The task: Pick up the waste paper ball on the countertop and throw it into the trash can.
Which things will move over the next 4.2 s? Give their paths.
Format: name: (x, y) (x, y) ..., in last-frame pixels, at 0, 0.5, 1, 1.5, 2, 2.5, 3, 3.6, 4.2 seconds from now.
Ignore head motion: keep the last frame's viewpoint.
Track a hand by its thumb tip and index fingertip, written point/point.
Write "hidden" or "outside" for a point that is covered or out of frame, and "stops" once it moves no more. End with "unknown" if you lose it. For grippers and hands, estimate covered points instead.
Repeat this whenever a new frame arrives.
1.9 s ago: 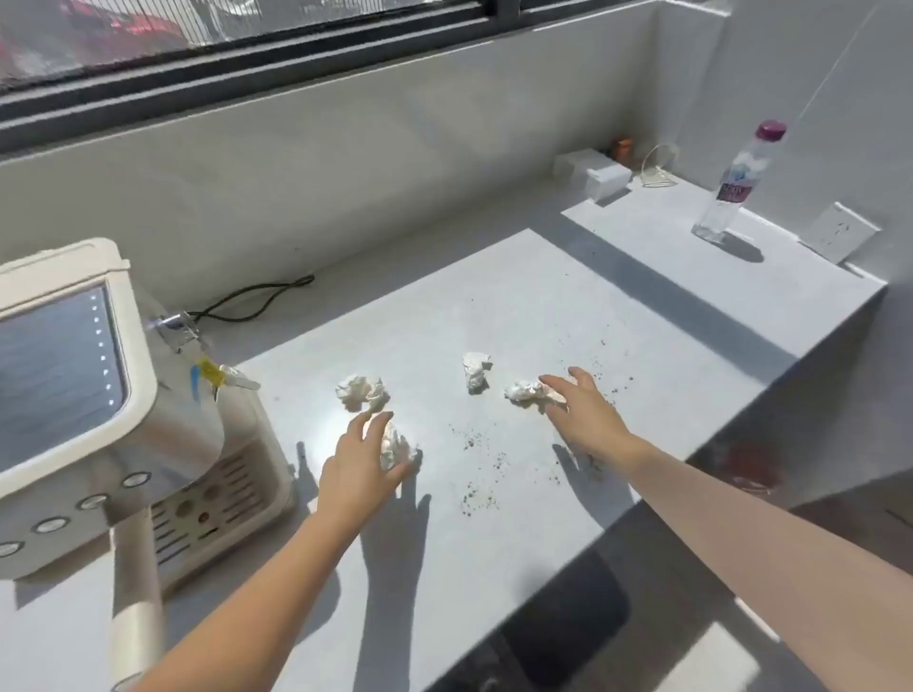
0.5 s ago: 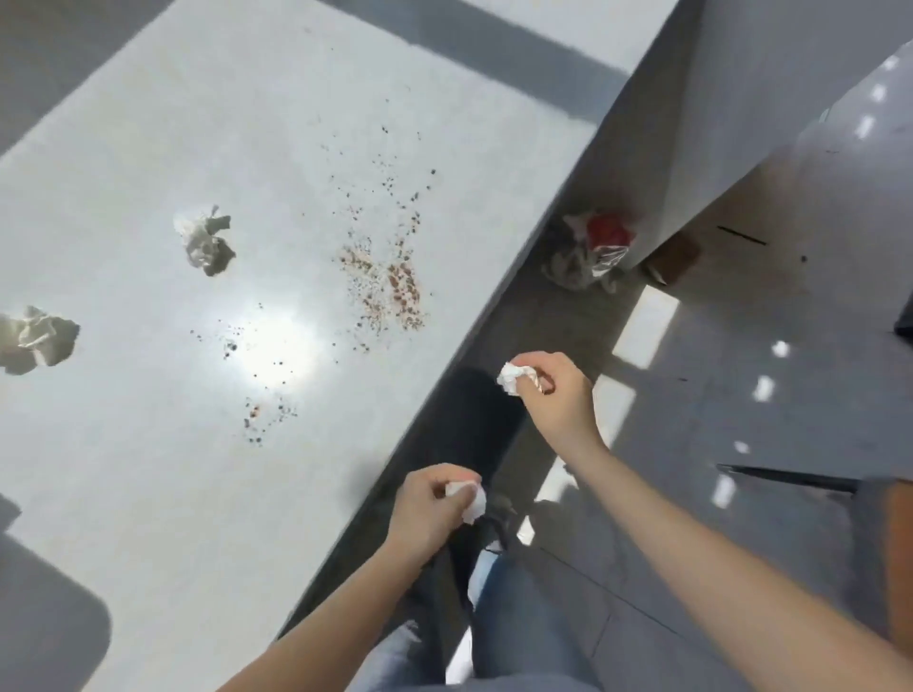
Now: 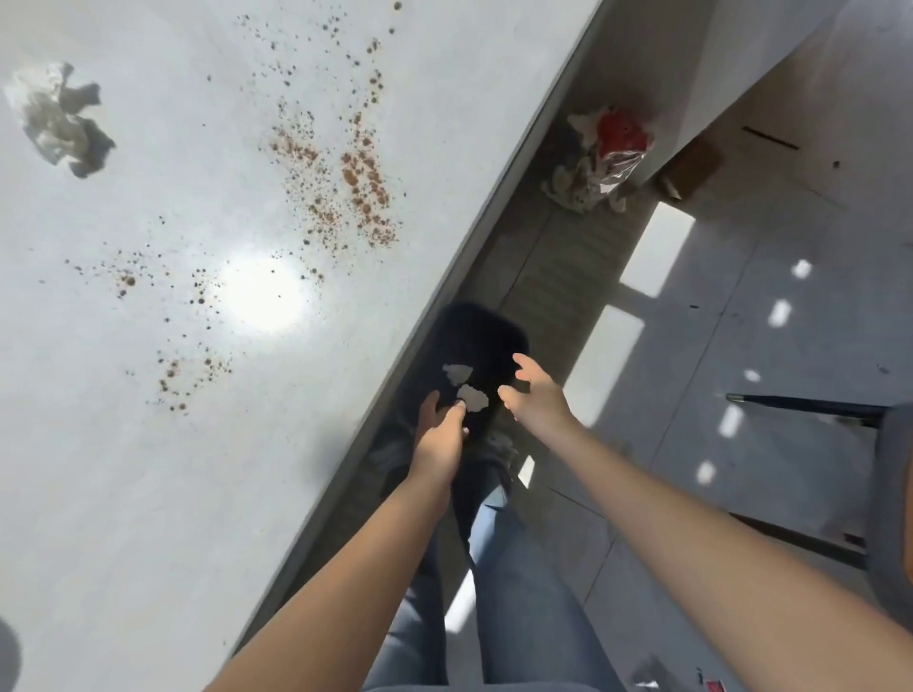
crumpled white paper ball: outside outside outside outside outside outside (426, 323) (463, 409) hidden
crumpled white paper ball: (51, 114) (51, 114) (51, 114) (18, 98) (37, 167) outside (432, 219) (503, 385) hidden
left hand: (460, 402)/(440, 387) (538, 365)/(499, 308) (139, 265)/(72, 184) outside outside outside (420, 324)/(427, 306) (460, 413)/(469, 411) (458, 372)/(435, 365)
right hand: (502, 388)/(514, 354) (527, 327)/(520, 283) (295, 149)/(230, 128) (35, 142)/(3, 122) (73, 187)/(32, 195) outside (436, 232)/(392, 209) (510, 391)/(501, 372) (518, 359)/(517, 322)

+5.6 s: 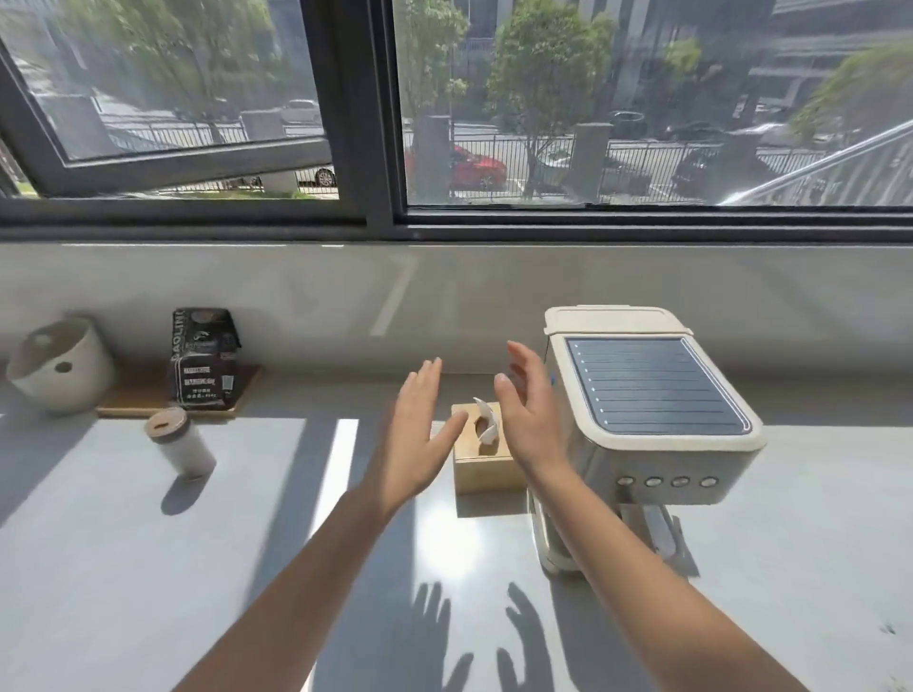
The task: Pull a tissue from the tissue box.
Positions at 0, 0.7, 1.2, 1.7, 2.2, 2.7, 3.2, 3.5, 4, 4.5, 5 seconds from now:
white tissues: (486, 422) (486, 422) (469, 441) (472, 445) (463, 428) (464, 486) (468, 477) (469, 428) (473, 457) (456, 518) (466, 484)
left hand: (462, 407)/(438, 357) (468, 423)/(471, 387) (450, 437)/(444, 437) (448, 441)/(458, 440) (443, 383)/(448, 385) (440, 461)/(443, 453) (455, 452)/(462, 448) (443, 384)/(453, 379) (464, 474)/(477, 444) (447, 441)/(465, 437) (435, 453)/(464, 441)
right hand: (498, 378)/(502, 344) (474, 445)/(501, 422) (486, 458)/(480, 436) (501, 453)/(488, 442) (492, 380)/(485, 378) (495, 466)/(489, 459) (497, 459)/(483, 448) (497, 393)/(491, 386) (504, 432)/(495, 423) (457, 523)/(447, 525) (478, 468)/(472, 464)

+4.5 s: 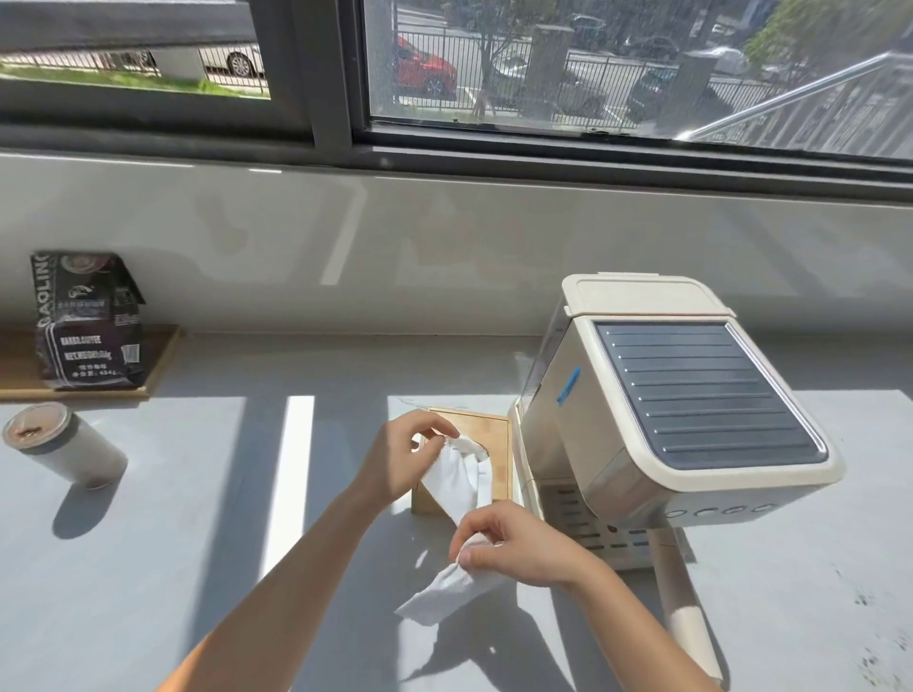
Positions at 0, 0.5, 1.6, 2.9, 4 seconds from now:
white tissues: (456, 549) (464, 502) (468, 462) outside outside
left hand: (435, 440)/(458, 437) (421, 457)/(457, 441) (439, 423)/(438, 451) outside outside
right hand: (457, 552)/(445, 557) (476, 476)/(470, 474) (487, 424)/(480, 419) outside outside

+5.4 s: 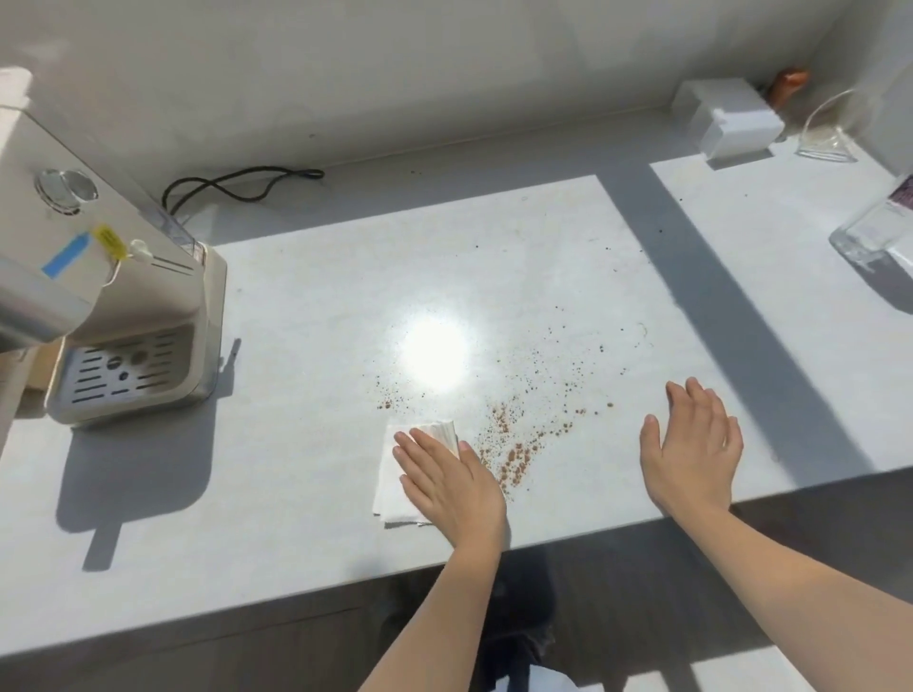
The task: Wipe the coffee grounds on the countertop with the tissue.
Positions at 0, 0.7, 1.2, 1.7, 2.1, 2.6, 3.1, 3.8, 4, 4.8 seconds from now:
white tissues: (411, 472) (353, 517) (329, 504) (358, 373) (439, 460) (305, 488) (420, 491) (444, 482) (381, 483) (509, 461)
left hand: (453, 443)/(403, 431) (382, 506)/(330, 490) (369, 478)/(333, 452) (398, 376)/(391, 334) (481, 476)/(479, 423) (343, 493)/(334, 443) (456, 483)/(424, 436) (474, 460)/(431, 434) (413, 462)/(372, 439) (497, 455)/(471, 418)
right hand: (656, 421)/(677, 394) (655, 420)/(675, 393) (656, 421)/(676, 394) (656, 419)/(677, 392) (655, 419)/(675, 392) (656, 421)/(676, 392) (655, 420)/(675, 394) (688, 412)/(688, 392) stops

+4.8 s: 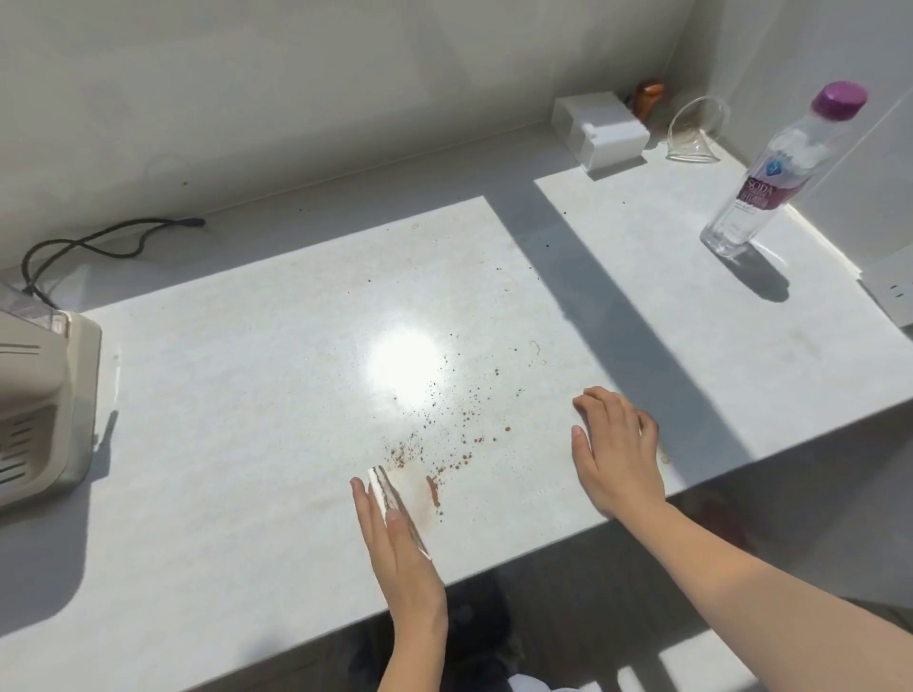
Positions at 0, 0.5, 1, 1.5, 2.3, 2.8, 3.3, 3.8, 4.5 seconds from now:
white tissues: (398, 511) (322, 539) (321, 566) (414, 564) (602, 332) (542, 318) (511, 374) (514, 357) (467, 309)
left hand: (384, 506)/(355, 471) (284, 530)/(322, 502) (269, 550)/(319, 539) (395, 518)/(422, 529) (295, 476)/(286, 451) (308, 419)/(289, 391) stops
right hand: (582, 428)/(579, 407) (434, 477)/(411, 482) (323, 575)/(330, 528) (442, 481)/(412, 525) (610, 344)/(600, 333) (535, 324)/(542, 329) (517, 379)/(506, 374) (509, 392)/(502, 339) (466, 350)/(455, 307)

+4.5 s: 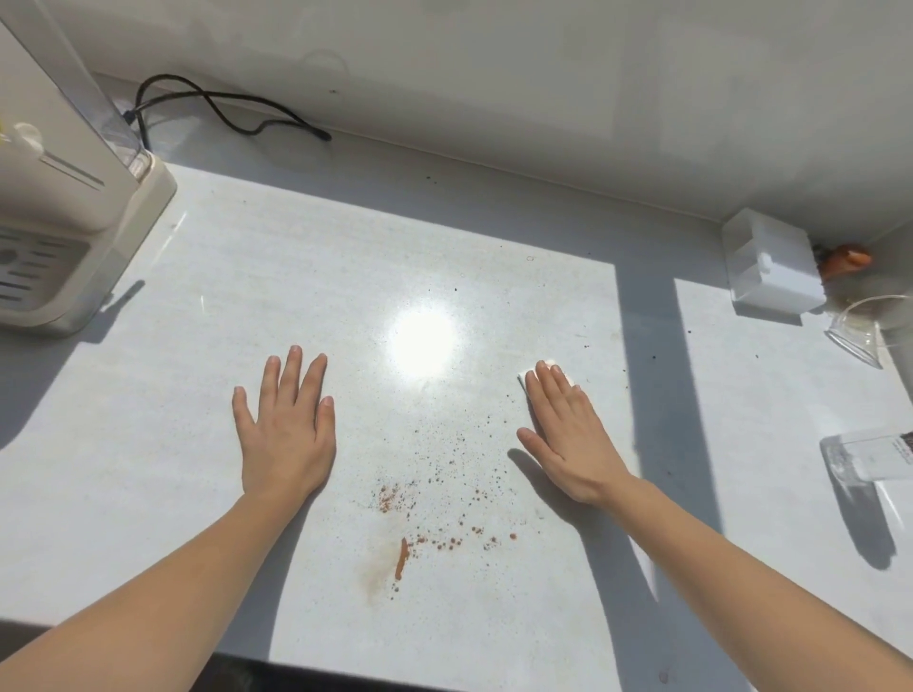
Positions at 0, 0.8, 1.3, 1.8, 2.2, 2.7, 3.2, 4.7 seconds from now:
white tissues: (542, 382) (417, 417) (411, 349) (417, 329) (489, 285) (456, 388) (333, 538) (370, 477)
right hand: (518, 425)/(529, 370) (421, 483)/(396, 416) (407, 401)/(396, 345) (412, 362)/(403, 314) (473, 306)/(479, 275) (442, 413)/(439, 376) (302, 612)/(307, 532) (319, 542)/(325, 487)

